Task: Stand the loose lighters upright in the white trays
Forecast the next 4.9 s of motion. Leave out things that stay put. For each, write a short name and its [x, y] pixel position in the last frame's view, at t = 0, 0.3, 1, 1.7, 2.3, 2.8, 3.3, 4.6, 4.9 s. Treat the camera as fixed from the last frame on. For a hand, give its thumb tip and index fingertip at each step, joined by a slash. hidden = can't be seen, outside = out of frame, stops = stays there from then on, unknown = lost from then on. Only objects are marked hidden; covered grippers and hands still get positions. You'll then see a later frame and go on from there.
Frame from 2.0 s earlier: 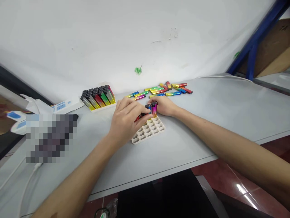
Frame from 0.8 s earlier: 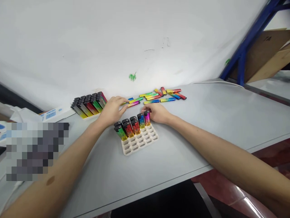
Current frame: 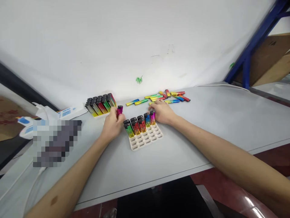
magenta and yellow lighter: [119, 112] [114, 114] [114, 115] [113, 115] [115, 115] [113, 112] [156, 111] [148, 123] [148, 124]
left hand: [123, 115]/[122, 113] [118, 115]/[118, 110] [114, 103]/[118, 115] [112, 105]/[117, 116] [114, 104]/[118, 116] [110, 100]/[117, 108] [156, 107]/[155, 104] [154, 121]/[149, 120] [135, 97]/[132, 100]

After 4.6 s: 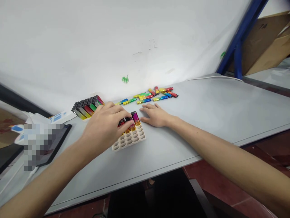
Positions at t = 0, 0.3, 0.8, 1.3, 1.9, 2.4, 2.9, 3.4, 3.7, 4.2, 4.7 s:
blue and yellow lighter: [122, 102] [122, 102] [118, 107] [109, 115] [104, 116] [106, 117] [107, 118] [108, 118] [103, 114] [122, 103] [138, 119]
left hand: [133, 122]/[130, 121] [116, 99]/[116, 102] [118, 109]/[116, 106] [111, 115]/[113, 117] [101, 109]/[102, 121] [102, 109]/[106, 121] [104, 107]/[107, 122] [105, 109]/[108, 121] [107, 108]/[111, 113] [119, 103]/[118, 97] [139, 120]/[137, 120]

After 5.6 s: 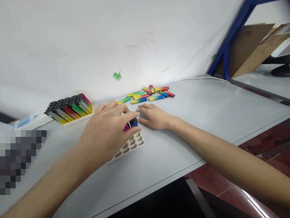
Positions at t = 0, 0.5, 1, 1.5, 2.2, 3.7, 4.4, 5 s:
green and yellow lighter: [124, 101] [125, 100] [114, 113] [95, 114] [90, 119] [62, 115] [100, 145] [102, 144]
left hand: [138, 124]/[136, 117] [122, 102]/[122, 98] [115, 118]/[111, 116] [103, 118]/[102, 112] [88, 108]/[91, 121] [68, 108]/[61, 109] [98, 147]/[95, 140] [108, 124]/[106, 119]

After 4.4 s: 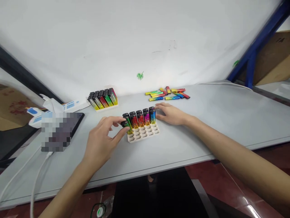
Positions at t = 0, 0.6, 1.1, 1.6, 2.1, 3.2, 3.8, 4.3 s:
blue and yellow lighter: [156, 99] [156, 99] [157, 98] [141, 105] [136, 110] [117, 110] stops
left hand: [127, 127]/[124, 121] [138, 110]/[136, 106] [154, 101]/[154, 103] [138, 106]/[139, 105] [134, 112]/[132, 111] [115, 97]/[122, 112] [118, 100]/[121, 108] [118, 100]/[121, 106]

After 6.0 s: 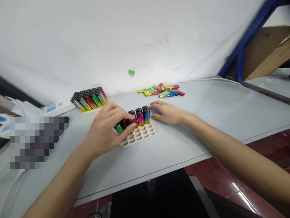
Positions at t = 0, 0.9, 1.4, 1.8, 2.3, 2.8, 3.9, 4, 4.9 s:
red and yellow lighter: [152, 94] [152, 94] [152, 94] [152, 94] [139, 101] [129, 112] [129, 112] [129, 112] [108, 104]
green and yellow lighter: [145, 91] [145, 91] [145, 91] [148, 88] [136, 95] [126, 106] [125, 106] [125, 105] [120, 107]
green and yellow lighter: [150, 92] [150, 92] [150, 92] [150, 92] [139, 98] [130, 108] [129, 108] [129, 108] [124, 110]
pinkish red and yellow lighter: [156, 88] [156, 88] [156, 88] [156, 88] [156, 88] [157, 88] [141, 100] stops
red and yellow lighter: [162, 87] [162, 87] [162, 87] [162, 87] [162, 87] [162, 87] [146, 98] stops
blue and yellow lighter: [167, 95] [167, 95] [167, 95] [167, 95] [167, 95] hidden [162, 101] [161, 103] [157, 109]
green and yellow lighter: hidden hidden hidden hidden hidden hidden [159, 99] [159, 100] [152, 103]
left hand: [134, 125]/[133, 123] [128, 124]/[129, 123] [130, 93]/[130, 99] [147, 98]/[149, 89] [139, 105]/[140, 100] [125, 116]/[128, 114] [126, 113]/[129, 113] [127, 112]/[128, 113] [113, 102]/[106, 101]
right hand: [151, 116]/[148, 109] [151, 115]/[148, 109] [150, 115]/[148, 109] [150, 113]/[148, 108] [149, 113]/[148, 108] [156, 91]/[160, 84] [161, 88]/[166, 85] [160, 91]/[163, 89] [155, 95]/[157, 91]

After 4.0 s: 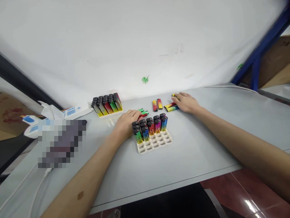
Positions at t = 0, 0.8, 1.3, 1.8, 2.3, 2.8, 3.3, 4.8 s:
red and yellow lighter: [143, 117] [126, 110] [120, 111] [119, 114] [120, 113] [119, 113] [119, 105] [150, 130]
blue and yellow lighter: [173, 108] [171, 115] [168, 117] hidden hidden hidden hidden hidden
green and yellow lighter: [170, 105] [166, 109] [163, 111] hidden hidden hidden hidden hidden
left hand: [141, 117]/[141, 118] [130, 108]/[124, 107] [117, 103]/[126, 103] [115, 97]/[125, 109] [120, 103]/[124, 115] [119, 102]/[122, 114] [126, 99]/[122, 93] [135, 116]/[137, 116]
right hand: [173, 97]/[174, 95] [169, 102]/[170, 97] [164, 107]/[164, 103] [163, 109]/[163, 105] [163, 109]/[163, 105] [163, 110]/[162, 106] [163, 110]/[162, 106] [161, 112]/[161, 108]

